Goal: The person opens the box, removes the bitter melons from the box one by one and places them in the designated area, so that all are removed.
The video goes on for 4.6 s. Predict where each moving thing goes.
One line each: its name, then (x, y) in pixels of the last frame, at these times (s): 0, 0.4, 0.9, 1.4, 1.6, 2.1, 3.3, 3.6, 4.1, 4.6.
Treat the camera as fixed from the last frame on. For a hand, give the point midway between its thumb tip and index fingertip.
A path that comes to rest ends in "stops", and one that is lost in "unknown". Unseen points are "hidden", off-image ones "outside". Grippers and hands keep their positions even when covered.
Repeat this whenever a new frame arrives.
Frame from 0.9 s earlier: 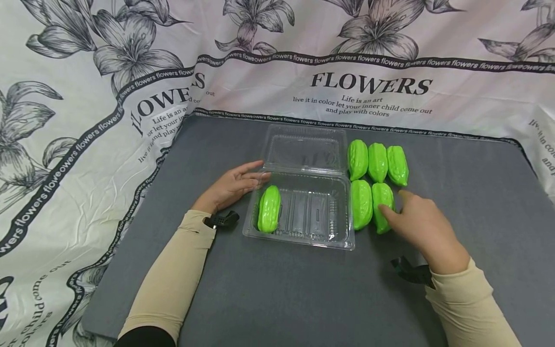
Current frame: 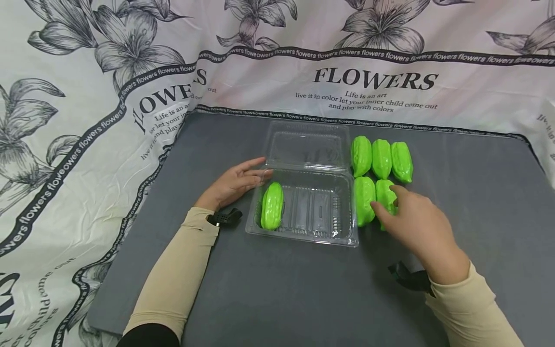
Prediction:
right hand: (383, 192) (371, 191) (343, 186) (311, 184) (302, 185) (287, 191) (276, 206) (275, 207) (281, 203) (286, 198)

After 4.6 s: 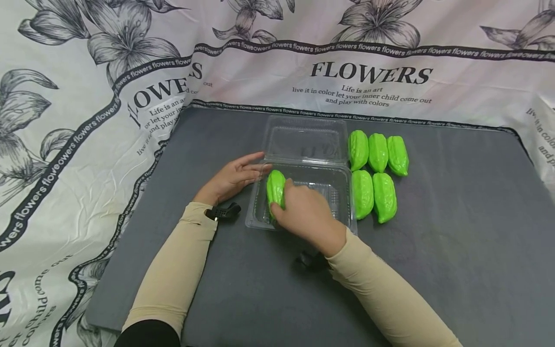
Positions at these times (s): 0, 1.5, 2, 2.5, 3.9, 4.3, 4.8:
green bitter melon: (277, 194) (295, 194) (323, 195) (363, 189) (412, 189) (412, 196) (410, 199)
right hand: (285, 192) (305, 194) (332, 193) (370, 191) (422, 196) (423, 199) (422, 208)

